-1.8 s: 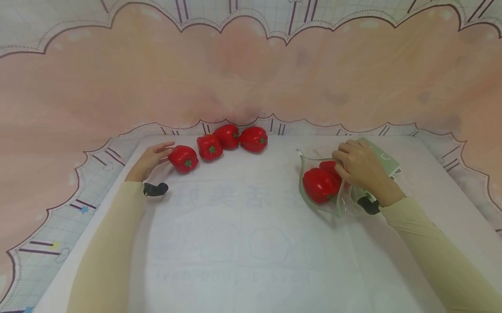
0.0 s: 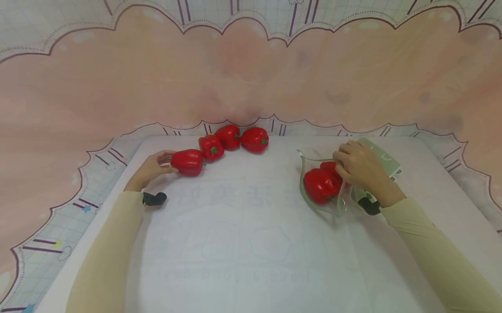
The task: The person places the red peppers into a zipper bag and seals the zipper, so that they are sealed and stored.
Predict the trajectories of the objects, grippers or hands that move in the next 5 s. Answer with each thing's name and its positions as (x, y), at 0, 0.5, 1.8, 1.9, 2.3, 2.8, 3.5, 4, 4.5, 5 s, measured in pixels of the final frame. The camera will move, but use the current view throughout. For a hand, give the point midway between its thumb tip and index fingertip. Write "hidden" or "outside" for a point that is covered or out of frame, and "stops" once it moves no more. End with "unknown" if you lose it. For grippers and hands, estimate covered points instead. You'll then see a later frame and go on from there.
red bell pepper: (187, 162) (189, 163) (195, 168) (197, 168) (208, 169) (221, 168) (250, 160) (278, 168) (295, 180) (298, 192)
left hand: (173, 161) (176, 164) (182, 167) (183, 166) (194, 167) (207, 164) (236, 157) (264, 163) (282, 175) (286, 186)

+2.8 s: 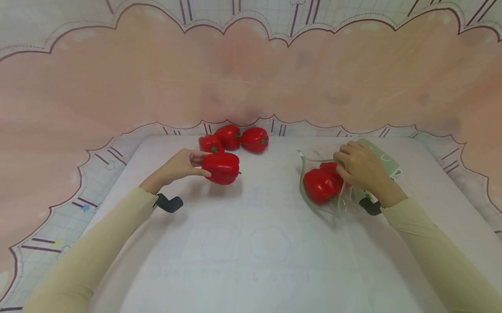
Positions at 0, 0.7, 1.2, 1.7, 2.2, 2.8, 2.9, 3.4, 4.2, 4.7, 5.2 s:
red bell pepper: (221, 168) (250, 160) (279, 168) (295, 180) (298, 192) (305, 190) (306, 189) (310, 186) (317, 184) (320, 180) (324, 188)
left hand: (207, 164) (236, 157) (264, 163) (282, 175) (286, 186) (292, 184) (294, 183) (295, 179) (301, 177) (305, 173) (310, 178)

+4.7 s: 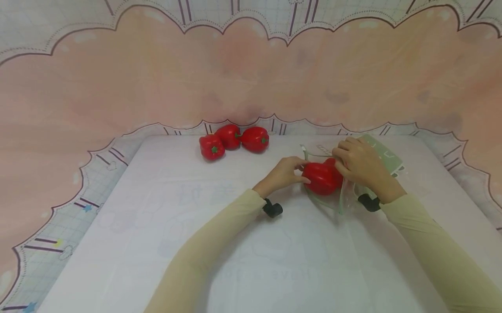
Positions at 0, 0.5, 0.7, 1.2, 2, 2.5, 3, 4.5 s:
left hand: (305, 172) (311, 177) (312, 178) (311, 180) (288, 170) (255, 149) (227, 136) (194, 139)

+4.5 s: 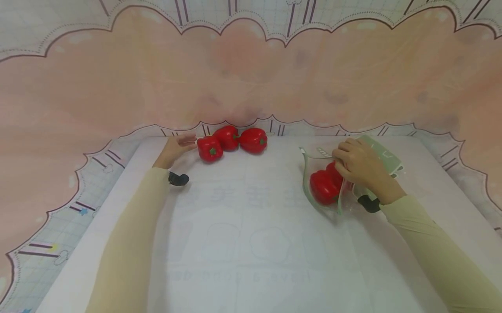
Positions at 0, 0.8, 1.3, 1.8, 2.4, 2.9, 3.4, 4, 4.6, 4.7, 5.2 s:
red bell pepper: (210, 149) (210, 149) (211, 148) (211, 151) (212, 153) (213, 153) (214, 154) (215, 156) (218, 157) stops
left hand: (192, 140) (194, 143) (195, 143) (194, 146) (194, 149) (197, 147) (199, 151) (203, 153) (206, 154) (206, 154) (208, 157)

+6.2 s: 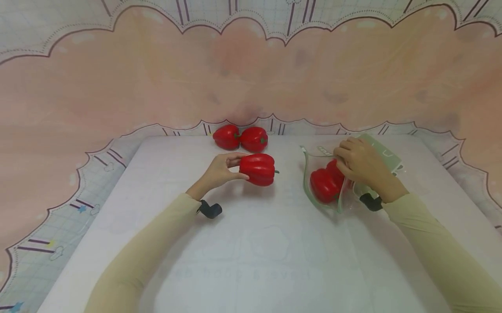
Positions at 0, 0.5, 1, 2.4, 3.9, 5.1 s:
red bell pepper: (257, 170) (281, 177) (299, 188) (306, 185) (317, 177) (327, 177)
left hand: (244, 165) (267, 172) (285, 182) (293, 180) (302, 170) (313, 171)

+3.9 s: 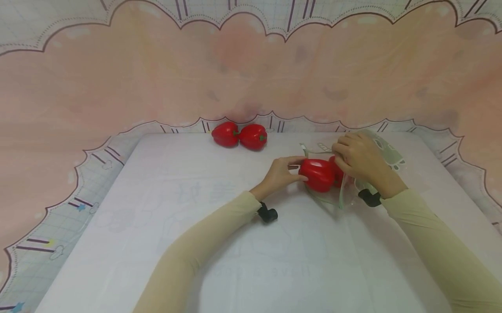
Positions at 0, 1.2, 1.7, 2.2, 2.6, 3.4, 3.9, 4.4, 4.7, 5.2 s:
left hand: (302, 168) (312, 168) (310, 172) (308, 171) (303, 170) (286, 170) (263, 158) (236, 137) (226, 129) (218, 127)

